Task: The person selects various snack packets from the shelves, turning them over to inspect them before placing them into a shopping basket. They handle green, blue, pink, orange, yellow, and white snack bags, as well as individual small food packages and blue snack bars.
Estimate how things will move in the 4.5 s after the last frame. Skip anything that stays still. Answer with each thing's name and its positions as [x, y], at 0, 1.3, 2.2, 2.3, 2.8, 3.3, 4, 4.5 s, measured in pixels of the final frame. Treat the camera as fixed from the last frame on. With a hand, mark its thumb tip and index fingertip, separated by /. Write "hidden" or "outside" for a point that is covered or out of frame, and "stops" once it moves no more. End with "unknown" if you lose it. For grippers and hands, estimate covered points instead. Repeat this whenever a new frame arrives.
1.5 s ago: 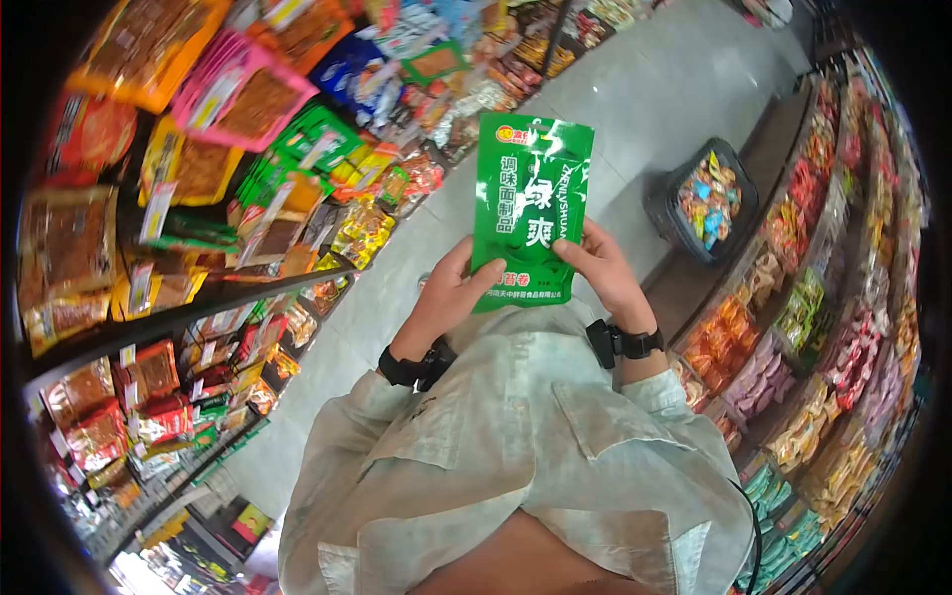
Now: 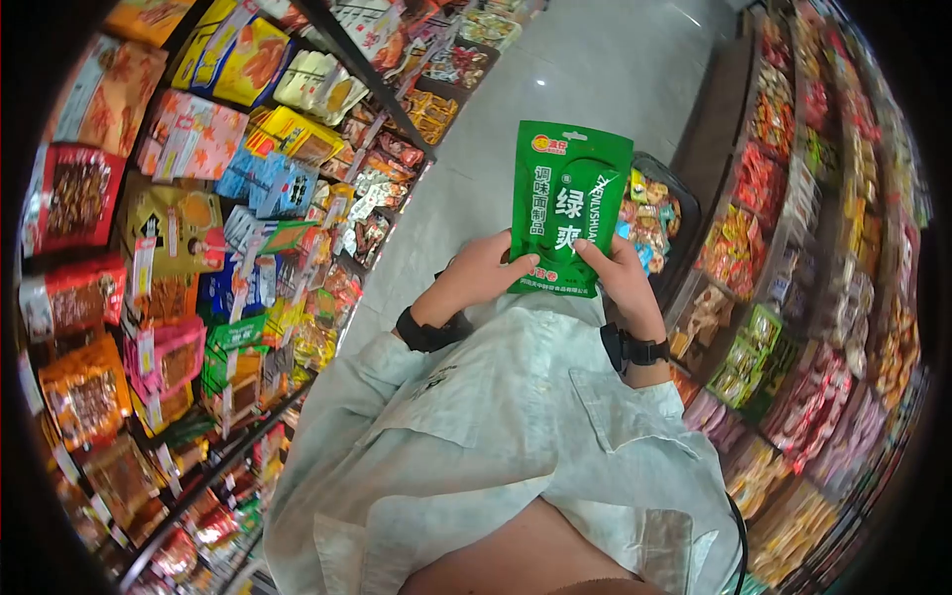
green snack packet with white lettering: [570, 208] [500, 382] [371, 522] [359, 516] [271, 465] [273, 395] [245, 366] [254, 357]
left hand: [533, 262]/[531, 245] [559, 444]/[537, 415] [416, 514]/[404, 510] [402, 509]/[386, 504] [305, 463]/[303, 459] [294, 404]/[294, 403] [262, 374]/[263, 373] [266, 364]/[267, 363]
right hand: [578, 242]/[569, 238] [536, 345]/[518, 340] [423, 510]/[387, 492] [411, 501]/[376, 483] [328, 440]/[294, 422] [313, 370]/[317, 364] [305, 403]/[303, 393] [302, 387]/[300, 379]

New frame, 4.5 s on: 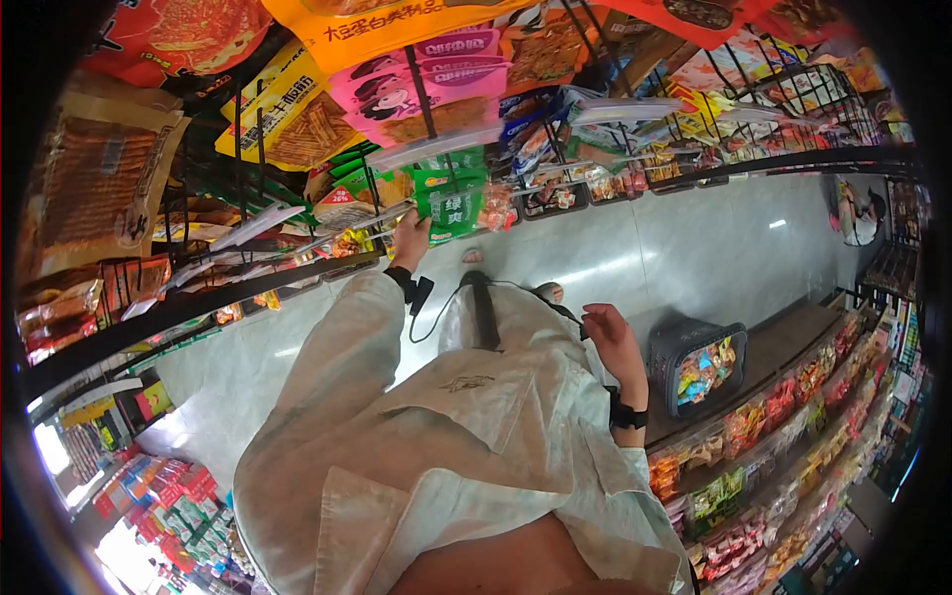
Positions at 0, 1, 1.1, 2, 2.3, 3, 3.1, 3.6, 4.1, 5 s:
green snack packet with white lettering: [451, 205] [450, 176] stops
blue snack packet with food picture: hidden [529, 134] [531, 134] [591, 247] [629, 336] [582, 508] [566, 534] [522, 581] [448, 587] [411, 540]
left hand: [427, 218]/[425, 216] [509, 164]/[494, 162] [503, 160]/[491, 169] [538, 246]/[531, 249] [560, 337]/[559, 336] [573, 490]/[560, 473] [560, 513]/[550, 497] [531, 558]/[524, 549] [479, 559]/[467, 548] [418, 516]/[418, 503]
right hand: [590, 323]/[588, 311] [673, 320]/[673, 309] [677, 311]/[678, 295] [676, 268]/[673, 261] [659, 319]/[652, 307] [609, 450]/[593, 441] [597, 477]/[582, 470] [557, 532]/[543, 527] [478, 534]/[466, 527] [466, 518]/[459, 502]

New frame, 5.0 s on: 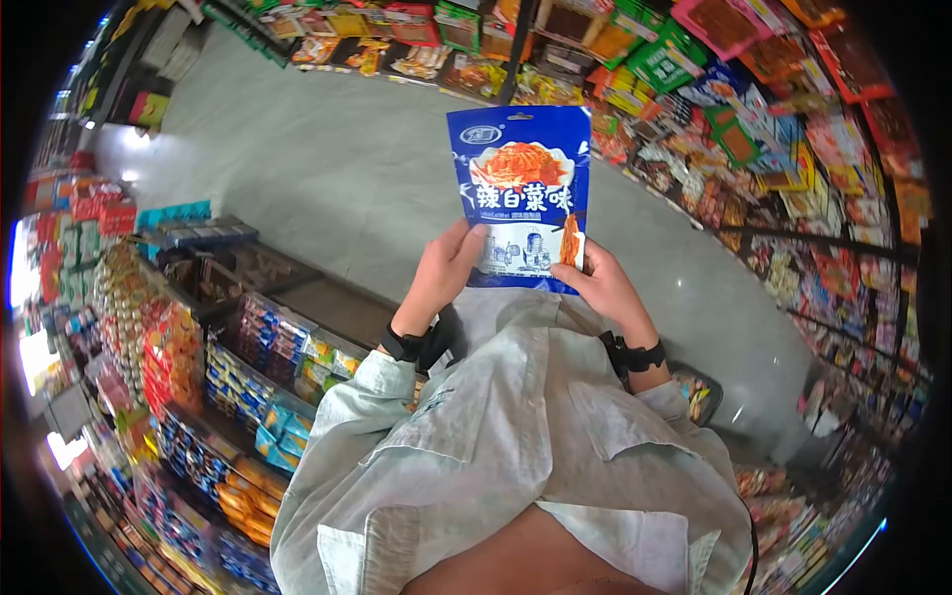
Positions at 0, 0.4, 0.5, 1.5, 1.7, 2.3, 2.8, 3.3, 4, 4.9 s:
blue snack packet with food picture: [522, 198] [481, 205] [534, 222] [759, 419] [753, 394] [730, 218] [720, 152] [727, 122] stops
left hand: [483, 231]/[480, 228] [502, 239]/[502, 264] [531, 247]/[533, 280] [709, 466]/[725, 452] [727, 424]/[732, 403] [695, 227]/[685, 210] [698, 158]/[676, 140] [723, 131]/[705, 129] [710, 137]/[704, 131] [715, 124]/[700, 122]
right hand: [554, 269]/[552, 246] [565, 372]/[553, 336] [591, 372]/[585, 340] [726, 391]/[717, 388] [723, 382]/[716, 374] [718, 259]/[715, 259] [720, 185]/[716, 188] [719, 150]/[714, 150] [712, 152]/[710, 149] [717, 140]/[713, 141]

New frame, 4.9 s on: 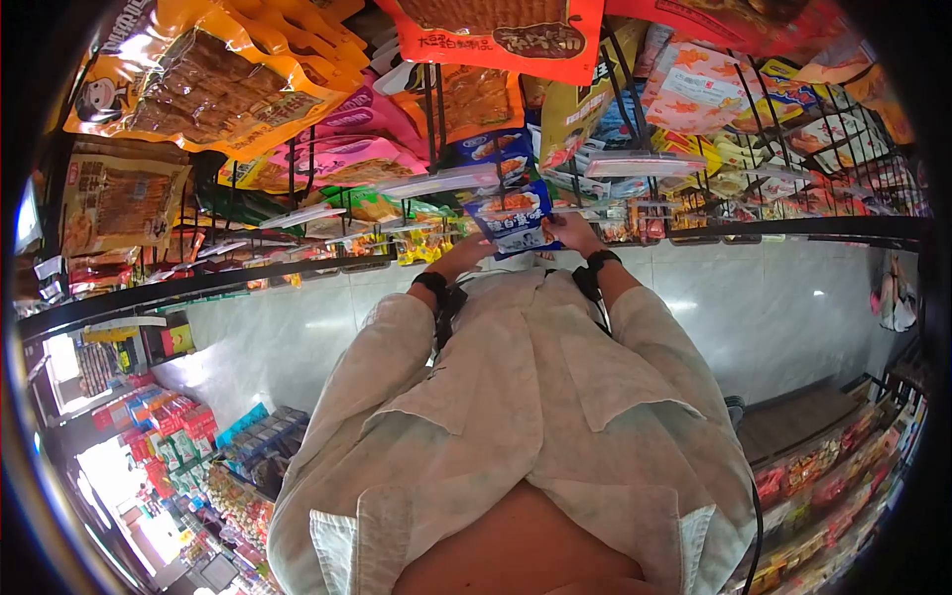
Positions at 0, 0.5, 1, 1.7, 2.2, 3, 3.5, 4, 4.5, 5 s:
blue snack packet with food picture: [513, 222] [512, 211] [499, 178] stops
pink snack packet with cartoon girl: [350, 158] [350, 158] [350, 158] [350, 158] [350, 158] [350, 158] [350, 158] [350, 158] [350, 158] [371, 196]
left hand: [497, 247]/[494, 240] [497, 239]/[493, 222] [470, 243]/[476, 242] [413, 367]/[419, 371] [443, 358]/[446, 359] [460, 404]/[461, 405] [429, 402]/[432, 400] [407, 399]/[412, 398] [330, 241]/[320, 221] [353, 221]/[355, 211]
right hand: [542, 223]/[545, 222] [540, 212]/[547, 216] [542, 196]/[548, 198] [567, 411]/[567, 417] [597, 411]/[595, 404] [619, 419]/[616, 419] [579, 380]/[581, 377] [476, 313]/[478, 305] [395, 177]/[421, 149] [400, 200]/[413, 187]

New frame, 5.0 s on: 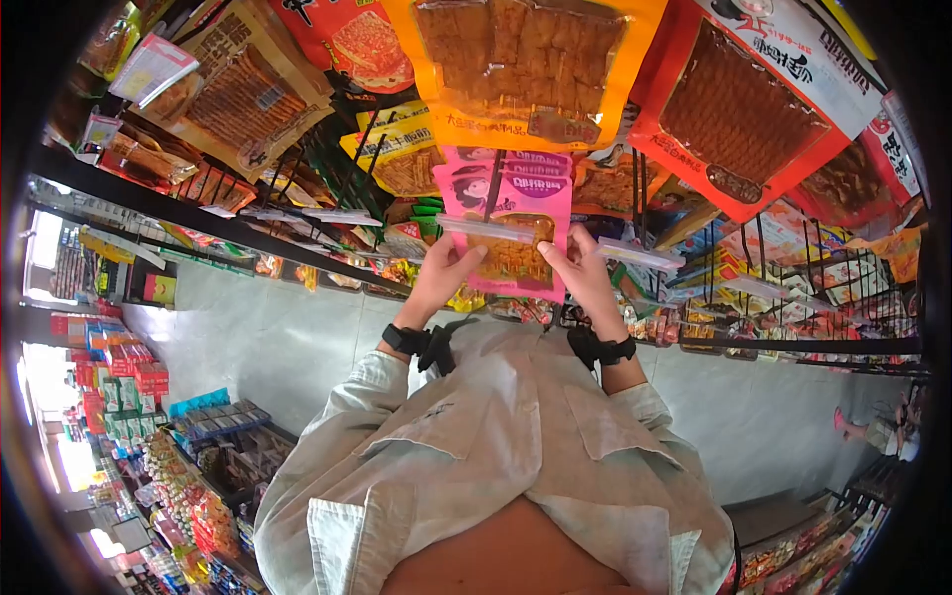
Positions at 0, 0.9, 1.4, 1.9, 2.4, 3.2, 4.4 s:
pink snack packet with cartoon girl: [509, 235] [446, 380] [489, 501] [584, 579] outside [686, 587] [591, 586]
left hand: [482, 251]/[481, 242] [422, 373]/[429, 337] [469, 483]/[492, 461] [571, 580]/[589, 565] outside [678, 585]/[692, 572] outside/[570, 579]
right hand: [541, 250]/[551, 242] [474, 392]/[494, 355] [521, 513]/[556, 499] outside/[589, 588] outside outside [616, 593]/[638, 575]

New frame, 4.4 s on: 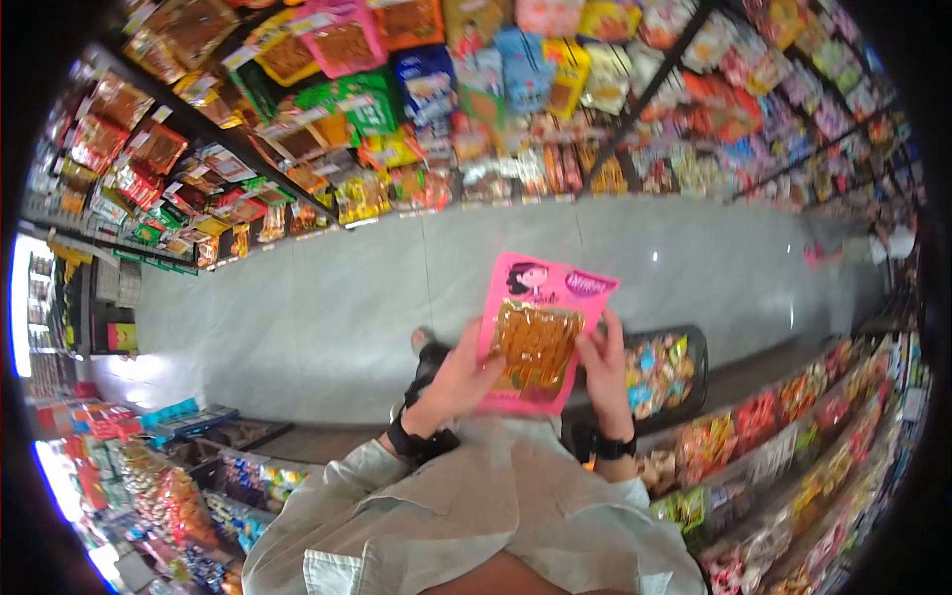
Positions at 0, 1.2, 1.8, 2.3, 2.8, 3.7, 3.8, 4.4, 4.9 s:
pink snack packet with cartoon girl: [537, 335] [337, 145] [348, 82] [347, 79] [351, 65] [348, 40] stops
left hand: [499, 357]/[491, 312] [298, 161]/[287, 138] [320, 96]/[305, 75] [315, 90]/[303, 68] [306, 80]/[296, 50] [319, 273]/[323, 262] [322, 238]/[324, 230] [403, 246]/[406, 238] [534, 112]/[538, 109]
right hand: [582, 338]/[598, 305] [342, 106]/[343, 88] [367, 39]/[359, 35] [362, 36]/[359, 30] [348, 30]/[355, 19] [345, 184]/[347, 185] [345, 183]/[346, 183] [528, 230]/[528, 230] [604, 211]/[604, 202]

